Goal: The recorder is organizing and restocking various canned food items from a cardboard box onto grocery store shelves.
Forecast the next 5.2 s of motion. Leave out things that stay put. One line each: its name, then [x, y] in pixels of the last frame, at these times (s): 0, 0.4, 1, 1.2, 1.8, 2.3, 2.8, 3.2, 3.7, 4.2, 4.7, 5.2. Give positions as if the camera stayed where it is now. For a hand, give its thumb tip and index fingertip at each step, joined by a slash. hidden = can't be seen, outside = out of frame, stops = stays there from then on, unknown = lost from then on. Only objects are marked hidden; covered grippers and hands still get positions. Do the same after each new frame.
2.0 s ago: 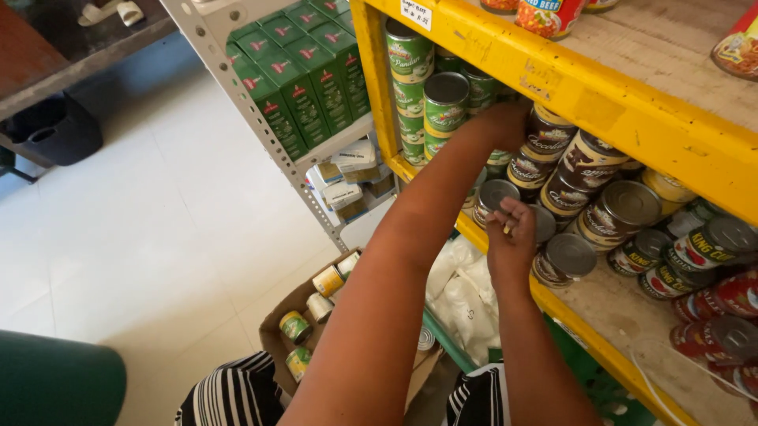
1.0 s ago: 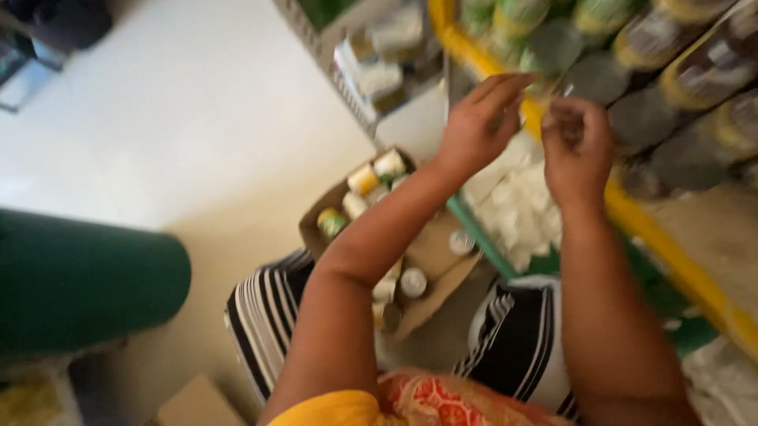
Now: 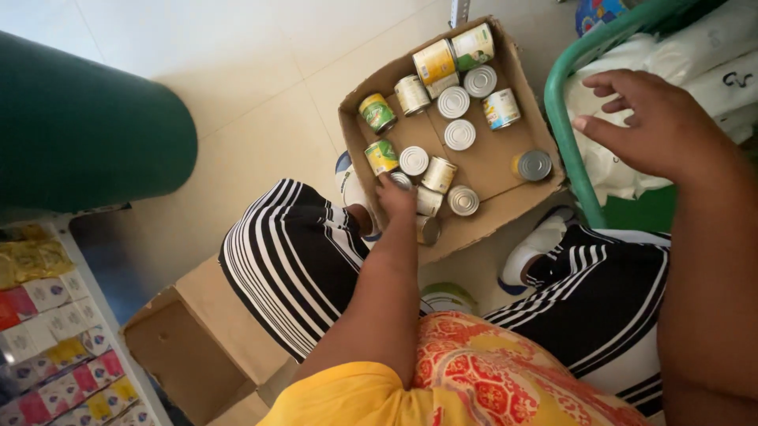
green and yellow pandan can: [400, 182] [390, 151] outside outside outside outside outside stops
green and yellow pandan can: [381, 156] [381, 156] [381, 156] [381, 156] [381, 156] [381, 156] [381, 156] [381, 156] [381, 156] [381, 152] [387, 154] [472, 51]
left hand: [417, 189]/[384, 174] [374, 148]/[364, 152] [668, 99]/[655, 39] [730, 98]/[737, 37] [735, 113]/outside outside outside outside [420, 128]/[418, 133] [380, 160]/[370, 135] [384, 156]/[376, 135] [466, 82]/[451, 17]
right hand: [581, 127]/[595, 82] [579, 122]/[596, 78] [714, 61]/[671, 26] outside/[748, 10] outside outside outside [743, 26]/outside outside outside [757, 66]/outside [649, 81]/[671, 41]

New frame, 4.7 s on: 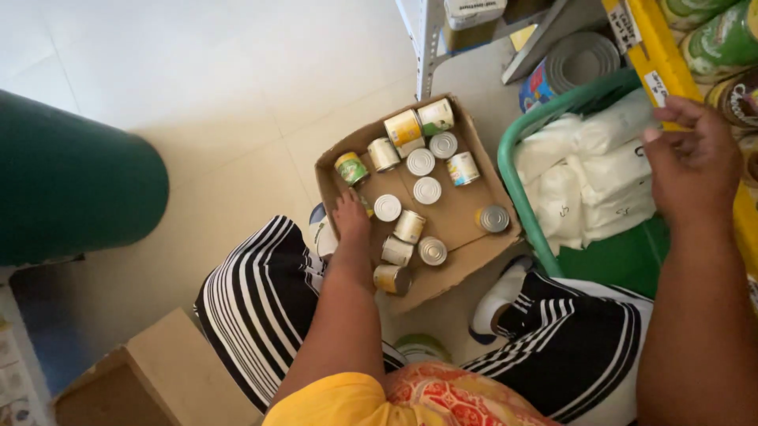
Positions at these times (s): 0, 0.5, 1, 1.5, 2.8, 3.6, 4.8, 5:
green and yellow pandan can: [362, 207] [437, 120] [723, 100] outside outside outside hidden hidden
left hand: [359, 209]/[352, 190] [431, 144]/[417, 94] [591, 138]/[606, 60] outside outside outside [630, 65]/[611, 54] [443, 101]/[441, 103]
right hand: [645, 136]/[673, 106] [573, 146]/[584, 118] [630, 127]/[673, 82] [703, 115]/outside [674, 119]/[741, 92] [667, 120]/[720, 91] [678, 118]/[725, 88] [655, 131]/[688, 100]

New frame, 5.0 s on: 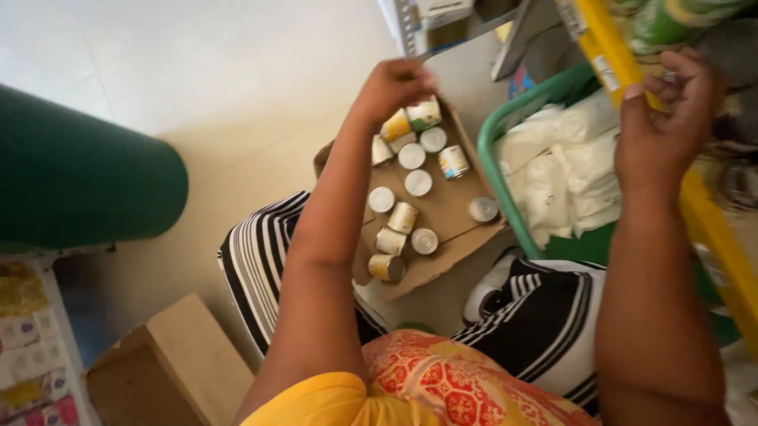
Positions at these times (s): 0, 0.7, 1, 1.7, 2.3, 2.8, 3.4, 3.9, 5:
green and yellow pandan can: hidden [354, 144] [357, 141] [416, 116] [647, 69] outside outside hidden hidden
left hand: [431, 82]/[430, 85] [368, 165]/[345, 140] [373, 163]/[349, 139] [411, 122]/[412, 127] [542, 76]/[560, 80] [654, 71]/[631, 5] outside outside outside
right hand: [635, 105]/[662, 71] [550, 110]/[564, 82] [544, 113]/[557, 84] [523, 125]/[533, 95] [591, 99]/[611, 71] [634, 100]/[739, 40] [679, 93]/outside [650, 100]/[719, 49] [626, 99]/[687, 43]

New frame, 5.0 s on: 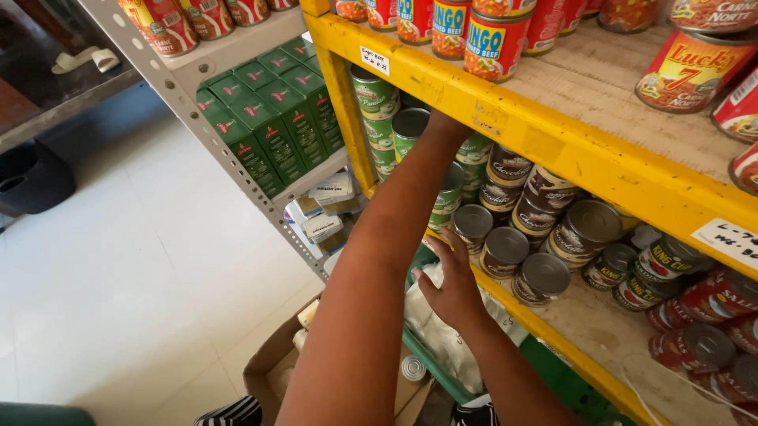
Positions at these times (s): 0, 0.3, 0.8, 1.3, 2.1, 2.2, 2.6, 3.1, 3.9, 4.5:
green and yellow pandan can: [331, 287] [331, 287] [331, 287] [331, 287] [331, 287] [331, 287] [328, 283] [338, 278] [336, 294] [397, 224]
left hand: [462, 139]/[467, 113] [468, 128]/[474, 100] [481, 104]/[489, 73] [342, 211]/[348, 187] [275, 336]/[275, 333] [284, 329]/[279, 322] [333, 292]/[323, 276] [345, 284]/[346, 275] [347, 302]/[339, 294] [404, 250]/[360, 213]
right hand: [418, 274]/[428, 235] [416, 273]/[425, 237] [415, 275]/[422, 240] [396, 286]/[399, 256] [345, 330]/[340, 302] [343, 331]/[338, 303] [347, 330]/[342, 301] [348, 323]/[342, 294] [360, 317]/[358, 288] [384, 247]/[419, 214]

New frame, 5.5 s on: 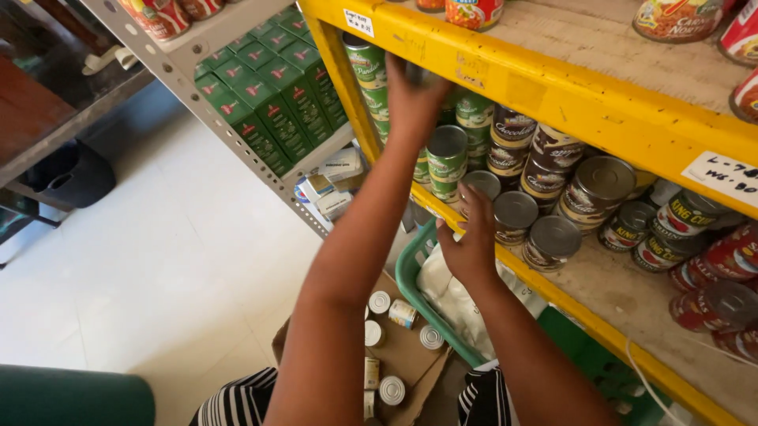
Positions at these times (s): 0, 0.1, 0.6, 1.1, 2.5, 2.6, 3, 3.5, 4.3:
green and yellow pandan can: [424, 80] [429, 100] [449, 211] [430, 128] hidden hidden hidden hidden hidden
left hand: [448, 72]/[412, 38] [436, 109]/[397, 71] [457, 224]/[432, 202] [463, 143]/[415, 110] [351, 169]/[350, 171] [329, 212]/[329, 215] [324, 305]/[323, 308] [381, 301]/[368, 277] [385, 313]/[371, 289]
right hand: [440, 222]/[462, 184] [442, 219]/[464, 185] [473, 209]/[483, 182] [465, 212]/[471, 178] [432, 238]/[434, 222] [421, 250]/[421, 238] [367, 323]/[359, 296] [372, 307]/[369, 283] [369, 319]/[364, 287]

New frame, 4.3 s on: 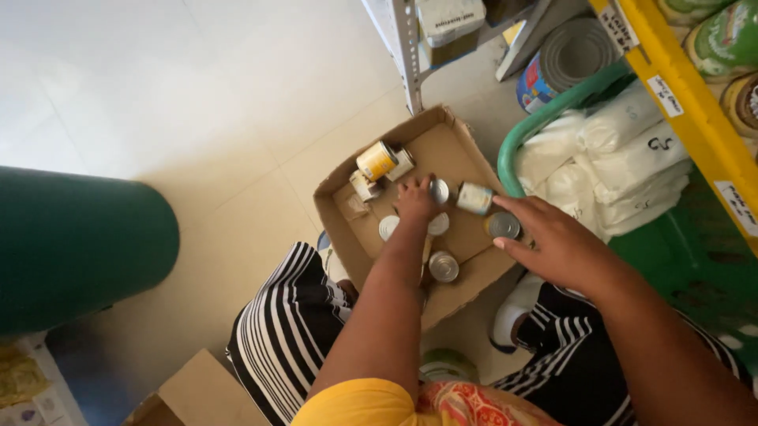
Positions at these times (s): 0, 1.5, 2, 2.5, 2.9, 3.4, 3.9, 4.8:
green and yellow pandan can: [413, 193] [555, 183] outside outside outside outside outside hidden
green and yellow pandan can: [437, 192] [518, 181] [595, 155] [691, 122] [669, 123] [675, 123] [675, 125] [664, 126]
left hand: [445, 209]/[433, 177] [453, 181]/[501, 149] [641, 223]/[612, 146] [686, 172]/[665, 92] outside outside outside outside
right hand: [500, 246]/[497, 199] [546, 173]/[543, 156] [615, 129]/[603, 121] [706, 126]/[690, 121] [707, 118]/[680, 109] [710, 119]/[692, 113] [705, 122]/[689, 116] [690, 123]/[677, 118]

